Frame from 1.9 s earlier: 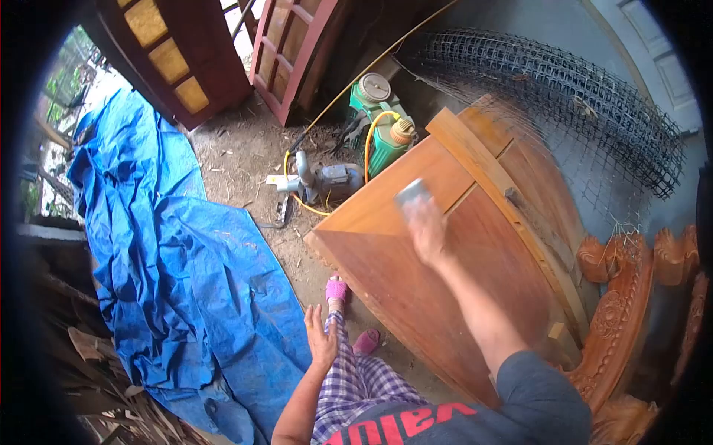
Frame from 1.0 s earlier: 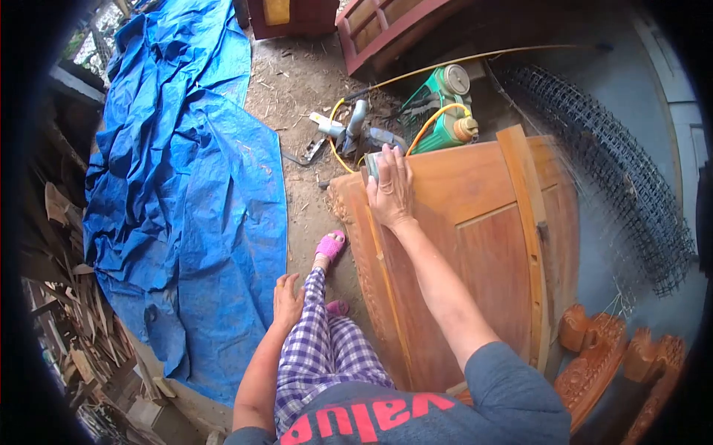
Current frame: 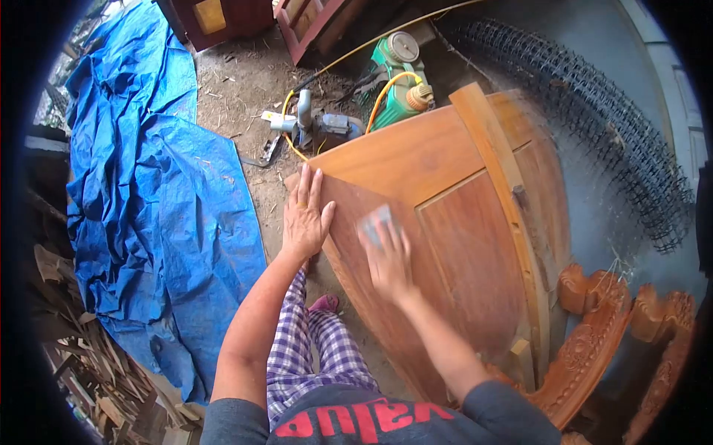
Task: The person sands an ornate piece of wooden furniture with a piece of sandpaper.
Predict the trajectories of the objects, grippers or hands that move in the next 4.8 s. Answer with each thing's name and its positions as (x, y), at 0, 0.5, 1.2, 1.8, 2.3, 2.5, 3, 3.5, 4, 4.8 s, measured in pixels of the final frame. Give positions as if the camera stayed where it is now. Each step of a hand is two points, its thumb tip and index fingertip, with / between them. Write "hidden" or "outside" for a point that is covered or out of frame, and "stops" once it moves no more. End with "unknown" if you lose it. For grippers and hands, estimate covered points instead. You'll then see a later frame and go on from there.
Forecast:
folded gray-blue sandpaper: (375, 224) (380, 264) (392, 154) (421, 155) (512, 262) (469, 178) (515, 283) (506, 334) (473, 333) (443, 382)
left hand: (331, 206)/(316, 171) (333, 205)/(318, 171) (332, 205)/(318, 173) (332, 204)/(320, 172) (334, 207)/(319, 174) (334, 205)/(321, 174) (332, 204)/(319, 173) (361, 248)/(362, 218) (361, 319)/(378, 290) (331, 319)/(355, 302)
right hand: (373, 253)/(361, 231) (375, 291)/(363, 270) (385, 178)/(378, 154) (409, 176)/(411, 152) (503, 257)/(513, 252) (451, 192)/(465, 176) (505, 279)/(514, 284) (495, 321)/(507, 321) (454, 339)/(472, 332) (430, 381)/(447, 386)

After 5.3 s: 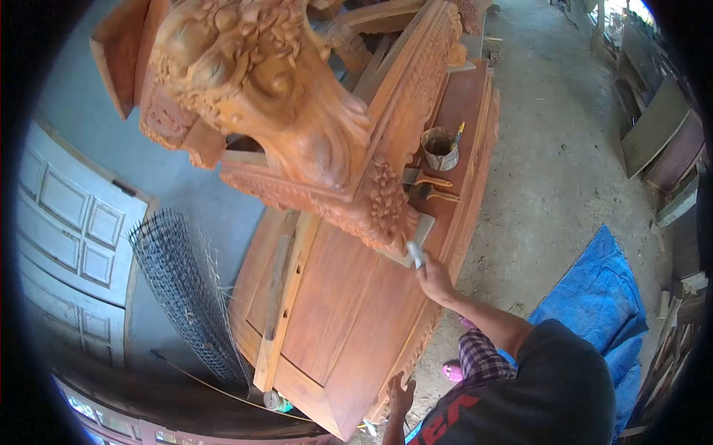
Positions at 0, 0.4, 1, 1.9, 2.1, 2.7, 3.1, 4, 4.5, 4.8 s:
folded gray-blue sandpaper: (416, 255) (384, 140) (378, 171) (394, 130) (401, 139) (440, 234) (426, 270) (453, 221) (450, 227) (439, 262)
left hand: (414, 381)/(401, 371) (346, 218)/(322, 214) (356, 182)/(333, 183) (357, 167)/(322, 166) (353, 170)/(321, 169) (355, 169)/(332, 165) (353, 169)/(339, 170) (355, 169)/(333, 161) stops
right hand: (419, 269)/(419, 253) (379, 163)/(383, 136) (375, 192)/(375, 165) (379, 142)/(394, 124) (391, 154)/(407, 133) (428, 242)/(440, 229) (425, 278)/(430, 265) (443, 218)/(451, 226) (440, 225)/(446, 230) (431, 261)/(441, 260)

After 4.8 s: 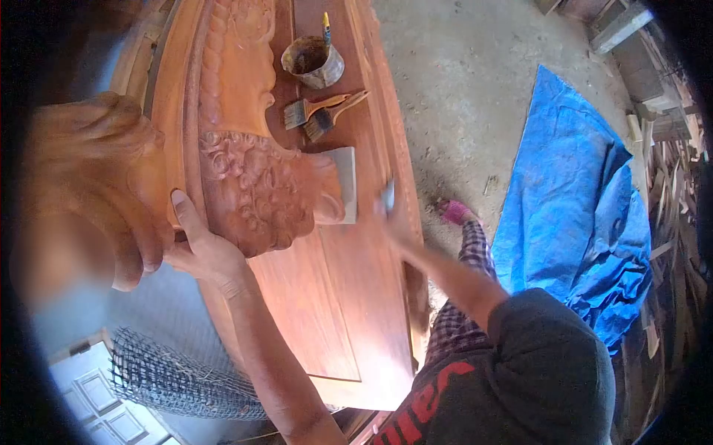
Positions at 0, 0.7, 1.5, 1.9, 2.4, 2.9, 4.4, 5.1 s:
folded gray-blue sandpaper: (388, 197) (379, 155) (398, 265) (407, 315) (420, 331) (381, 367) (366, 297) (469, 207)
left hand: (173, 194)/(157, 199) (174, 196)/(176, 191) (390, 391)/(373, 404) (390, 395)/(379, 406) (385, 394)/(379, 409) (400, 407)/(407, 398) (412, 338)/(407, 333) (379, 287)/(355, 300)
right hand: (378, 202)/(390, 192) (368, 157)/(375, 155) (387, 267)/(403, 242) (394, 320)/(404, 301) (412, 338)/(416, 324) (399, 366)/(383, 367) (383, 296)/(361, 288) (482, 216)/(476, 209)

